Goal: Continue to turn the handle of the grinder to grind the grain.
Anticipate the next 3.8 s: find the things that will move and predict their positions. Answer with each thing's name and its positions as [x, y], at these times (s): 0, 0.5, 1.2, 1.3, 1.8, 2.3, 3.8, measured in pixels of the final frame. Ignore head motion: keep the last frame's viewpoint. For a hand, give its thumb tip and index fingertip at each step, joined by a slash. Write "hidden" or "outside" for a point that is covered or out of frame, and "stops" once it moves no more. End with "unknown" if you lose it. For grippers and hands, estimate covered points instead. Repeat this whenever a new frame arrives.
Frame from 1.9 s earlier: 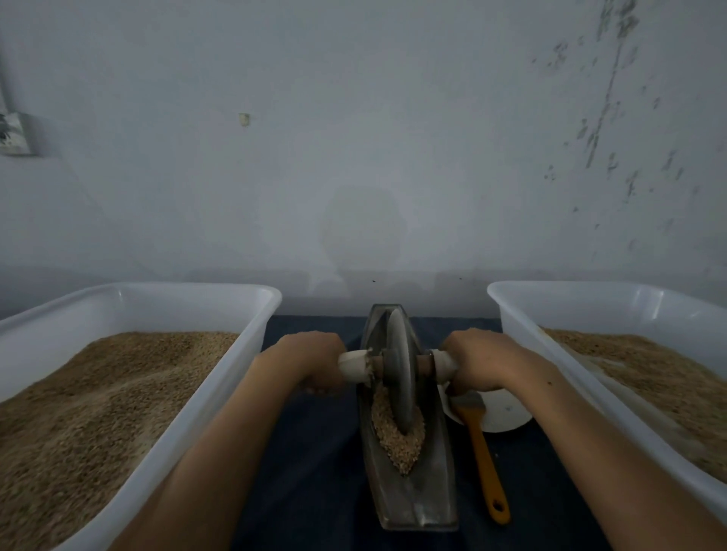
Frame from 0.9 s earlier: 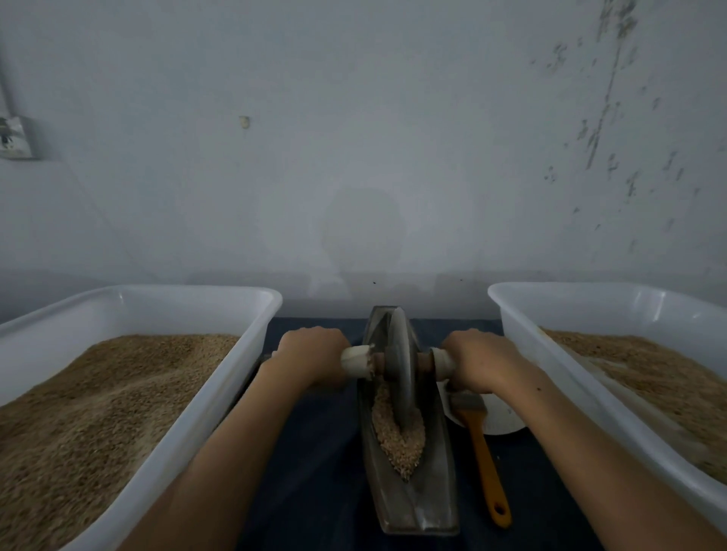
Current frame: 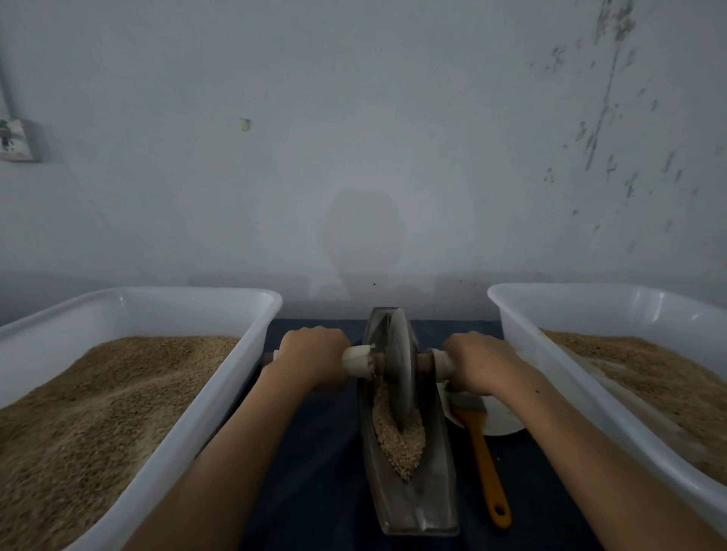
left hand: [342, 371]/[340, 355] [339, 374]/[338, 359] [346, 347]/[342, 337] [344, 356]/[340, 342] [338, 382]/[339, 365] [340, 376]/[340, 356] [341, 358]/[338, 346]
right hand: [447, 379]/[449, 370] [445, 364]/[442, 357] [448, 348]/[443, 350] [445, 353]/[440, 352] [454, 386]/[451, 375] [443, 355]/[439, 353] [443, 342]/[439, 345]

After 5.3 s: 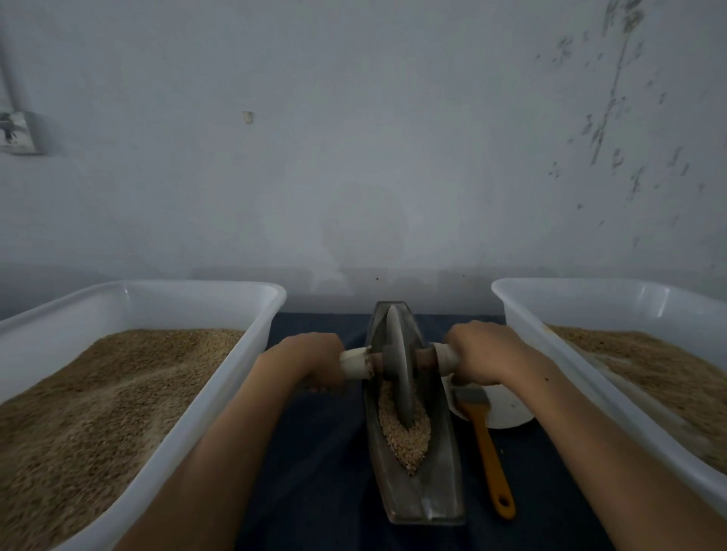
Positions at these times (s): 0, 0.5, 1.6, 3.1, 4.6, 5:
metal grinding wheel with white handles: [399, 362] [397, 351] [404, 367] [401, 344] [402, 359] [398, 350]
left hand: [338, 389]/[335, 379] [341, 367]/[338, 349] [331, 393]/[329, 388] [343, 344]/[341, 331] [342, 371]/[338, 355] [342, 362]/[338, 344]
right hand: [452, 372]/[454, 363] [446, 344]/[447, 345] [462, 390]/[461, 376] [450, 339]/[448, 341] [453, 365]/[451, 362] [448, 348]/[442, 344]

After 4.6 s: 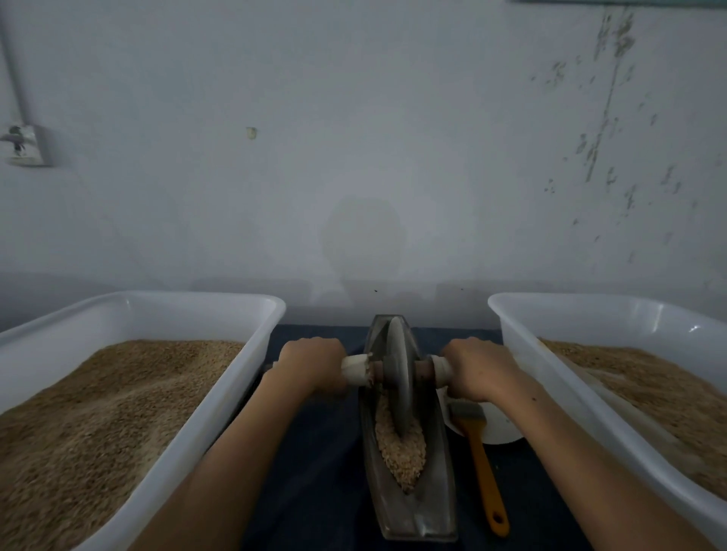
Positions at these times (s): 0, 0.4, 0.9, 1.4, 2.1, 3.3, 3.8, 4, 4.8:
left hand: [339, 384]/[335, 368] [340, 375]/[336, 357] [340, 382]/[336, 363] [336, 398]/[334, 378] [341, 374]/[338, 354] [340, 395]/[339, 375] [344, 366]/[345, 349] [340, 399]/[343, 375] [341, 395]/[341, 371]
right hand: [449, 380]/[448, 376] [444, 362]/[439, 359] [449, 377]/[447, 372] [448, 383]/[449, 374] [440, 367]/[438, 363] [449, 383]/[448, 379] [438, 366]/[437, 362] [449, 393]/[449, 380] [443, 390]/[445, 374]

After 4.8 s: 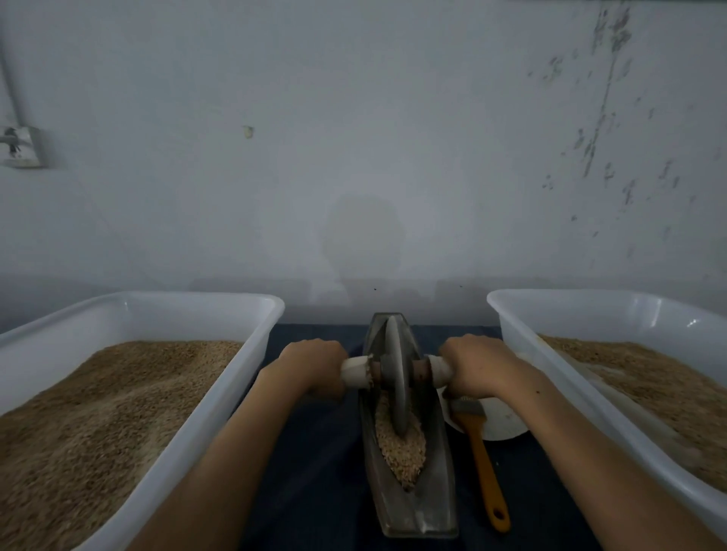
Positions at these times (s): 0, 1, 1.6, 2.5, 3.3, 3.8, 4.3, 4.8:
left hand: [341, 394]/[341, 370] [338, 401]/[339, 392] [341, 380]/[339, 363] [340, 378]/[338, 362] [339, 374]/[336, 358] [336, 392]/[336, 374] [338, 382]/[338, 362] [341, 375]/[336, 359]
right hand: [443, 388]/[444, 371] [447, 397]/[449, 381] [440, 362]/[440, 357] [446, 360]/[439, 356] [442, 349]/[440, 354] [460, 395]/[456, 383] [447, 365]/[442, 360] [446, 363]/[442, 361]

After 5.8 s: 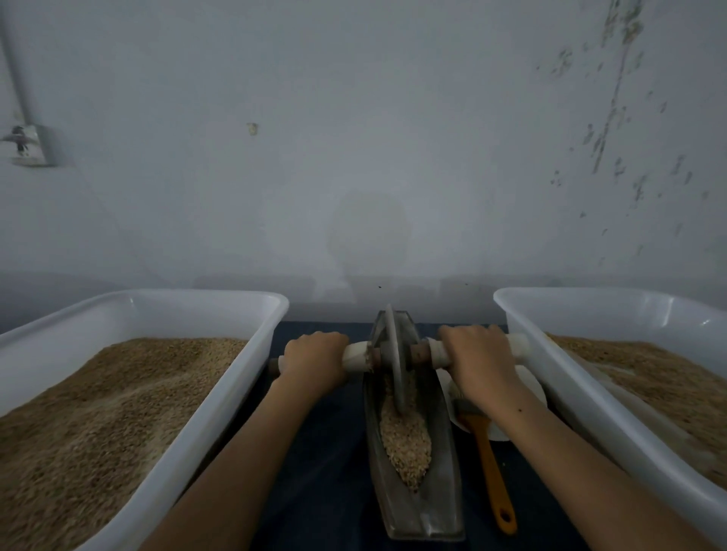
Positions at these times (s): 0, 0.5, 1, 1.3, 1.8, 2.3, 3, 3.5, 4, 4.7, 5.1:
metal grinding wheel with white handles: [394, 357] [406, 375] [396, 360] [404, 376] [398, 356] [401, 373] [405, 375] [398, 354] [403, 375] [402, 371] [400, 361]
left hand: [347, 368]/[344, 351] [341, 396]/[338, 379] [342, 377]/[339, 357] [336, 402]/[333, 388] [347, 367]/[341, 350] [338, 395]/[338, 372] [336, 396]/[337, 373] [342, 362]/[342, 346] [339, 398]/[338, 377] [345, 398]/[348, 374] [347, 376]/[347, 357]
right hand: [440, 344]/[442, 346] [461, 399]/[458, 381] [448, 350]/[445, 351] [461, 394]/[456, 377] [454, 344]/[446, 347] [457, 386]/[455, 373] [459, 397]/[456, 381] [447, 345]/[442, 349] [458, 396]/[454, 378] [453, 385]/[451, 372] [448, 360]/[444, 360]

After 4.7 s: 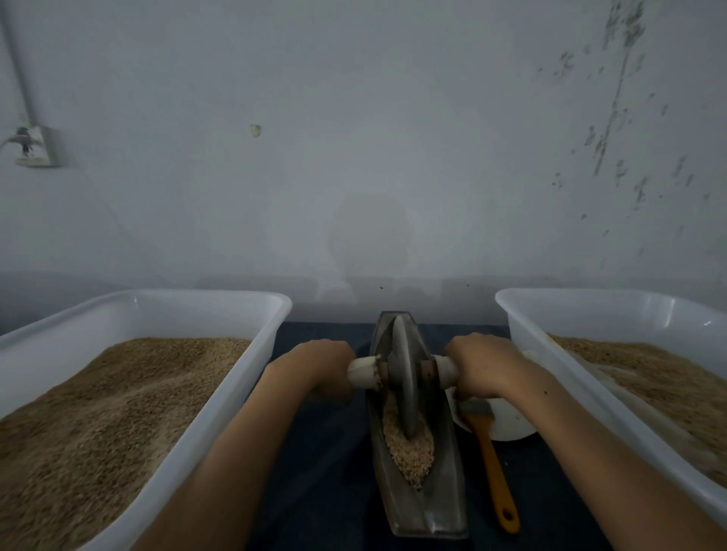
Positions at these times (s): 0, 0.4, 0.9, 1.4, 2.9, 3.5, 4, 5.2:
metal grinding wheel with white handles: [404, 371] [403, 362] [405, 379] [402, 356] [403, 365] [404, 377] [400, 360] [406, 380]
left hand: [348, 398]/[350, 374] [350, 376]/[349, 357] [340, 406]/[347, 394] [346, 364]/[343, 347] [345, 383]/[344, 363] [340, 404]/[341, 391] [348, 378]/[345, 357] [338, 409]/[340, 402]
right hand: [455, 386]/[453, 373] [450, 361]/[446, 361] [462, 397]/[457, 379] [451, 351]/[445, 350] [453, 368]/[450, 363] [460, 395]/[458, 382] [447, 353]/[442, 352] [459, 401]/[458, 385]

